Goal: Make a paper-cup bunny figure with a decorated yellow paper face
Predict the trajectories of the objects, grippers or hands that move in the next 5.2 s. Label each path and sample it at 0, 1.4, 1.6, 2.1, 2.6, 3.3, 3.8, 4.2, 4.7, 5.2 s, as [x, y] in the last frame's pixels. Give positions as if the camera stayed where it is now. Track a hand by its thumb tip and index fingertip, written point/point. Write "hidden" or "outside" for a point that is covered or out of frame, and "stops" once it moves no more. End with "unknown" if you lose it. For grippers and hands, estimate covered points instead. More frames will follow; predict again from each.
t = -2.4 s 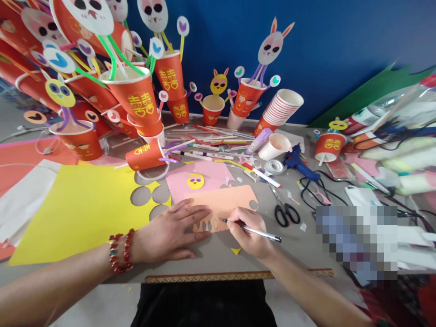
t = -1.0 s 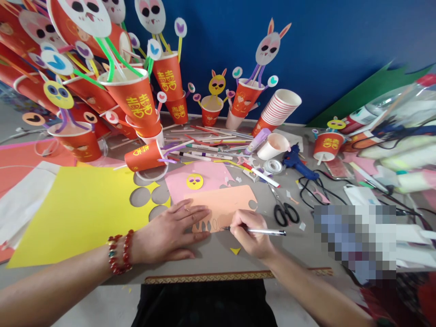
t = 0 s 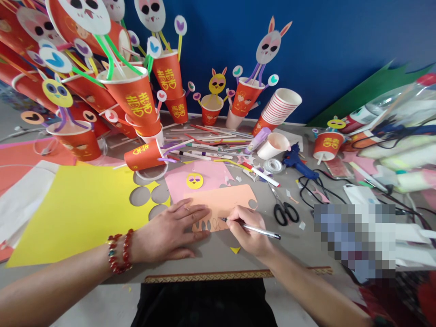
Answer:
right hand: [231, 218]/[235, 229] [232, 218]/[237, 229] [232, 219]/[237, 229] [234, 221]/[238, 231] [234, 222]/[239, 233] [233, 226]/[242, 236] [234, 226]/[240, 236] [233, 219]/[238, 230] stops

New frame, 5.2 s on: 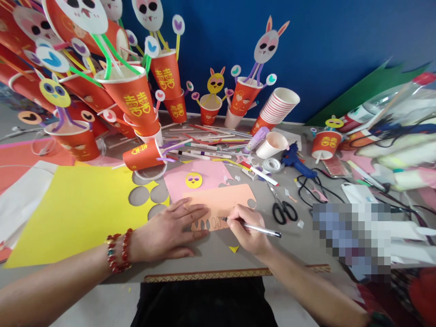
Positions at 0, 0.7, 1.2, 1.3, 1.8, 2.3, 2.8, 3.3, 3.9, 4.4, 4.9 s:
black-and-clear gel pen: [252, 226] [251, 226] [252, 227] [254, 226] [263, 215] [295, 213] [322, 211] [332, 183] [322, 184] [301, 186] [299, 184]
left hand: [194, 252]/[209, 233] [195, 252]/[210, 233] [194, 252]/[211, 234] [195, 252]/[210, 234] [194, 253]/[211, 235] [195, 253]/[212, 235] [194, 214]/[202, 207] [221, 171]/[224, 172] [233, 141]/[231, 145] [214, 155]/[212, 158] [228, 146]/[228, 138]
right hand: [231, 217]/[236, 228] [231, 217]/[235, 228] [232, 218]/[236, 229] [233, 218]/[237, 228] [244, 206]/[244, 207] [273, 203]/[268, 199] [315, 198]/[302, 205] [325, 167]/[314, 166] [319, 169]/[299, 179] [300, 171]/[285, 180] [292, 172]/[278, 181]

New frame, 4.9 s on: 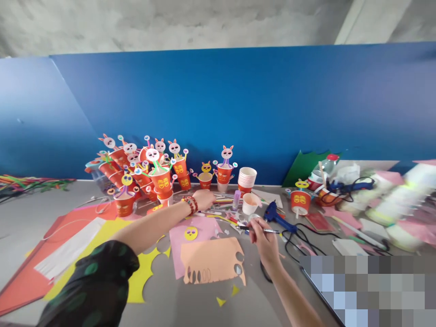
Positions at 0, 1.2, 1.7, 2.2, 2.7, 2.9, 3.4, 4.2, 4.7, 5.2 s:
black-and-clear gel pen: [260, 230] [254, 242] [252, 240] [243, 242] [219, 226] [217, 222] [215, 220] stops
black pen cap: hidden [226, 222] [231, 230] [225, 239] [212, 224] [210, 220] [209, 218] [205, 219] stops
white marker with red end: [242, 224] [242, 224] [242, 224] [242, 224] [242, 224] [242, 224] [246, 227] [244, 245] [243, 276] [271, 245]
red marker cap: [234, 220] [234, 220] [234, 220] [234, 220] [234, 220] [234, 220] [234, 220] [221, 246] [215, 288] [182, 285]
left hand: [217, 205]/[217, 199] [222, 217]/[223, 217] [228, 226]/[229, 227] [221, 238]/[227, 237] [208, 221]/[209, 225] [206, 220]/[206, 222] [207, 219]/[211, 217] [225, 246]/[216, 248] [217, 284]/[210, 307] [189, 285]/[180, 292]
right hand: [251, 219]/[248, 229] [243, 232]/[240, 236] [242, 230]/[239, 235] [237, 232]/[234, 240] [269, 213]/[263, 214] [253, 220]/[254, 225] [253, 234]/[253, 235] [231, 240]/[232, 246] [220, 276]/[224, 291] [256, 238]/[255, 247]

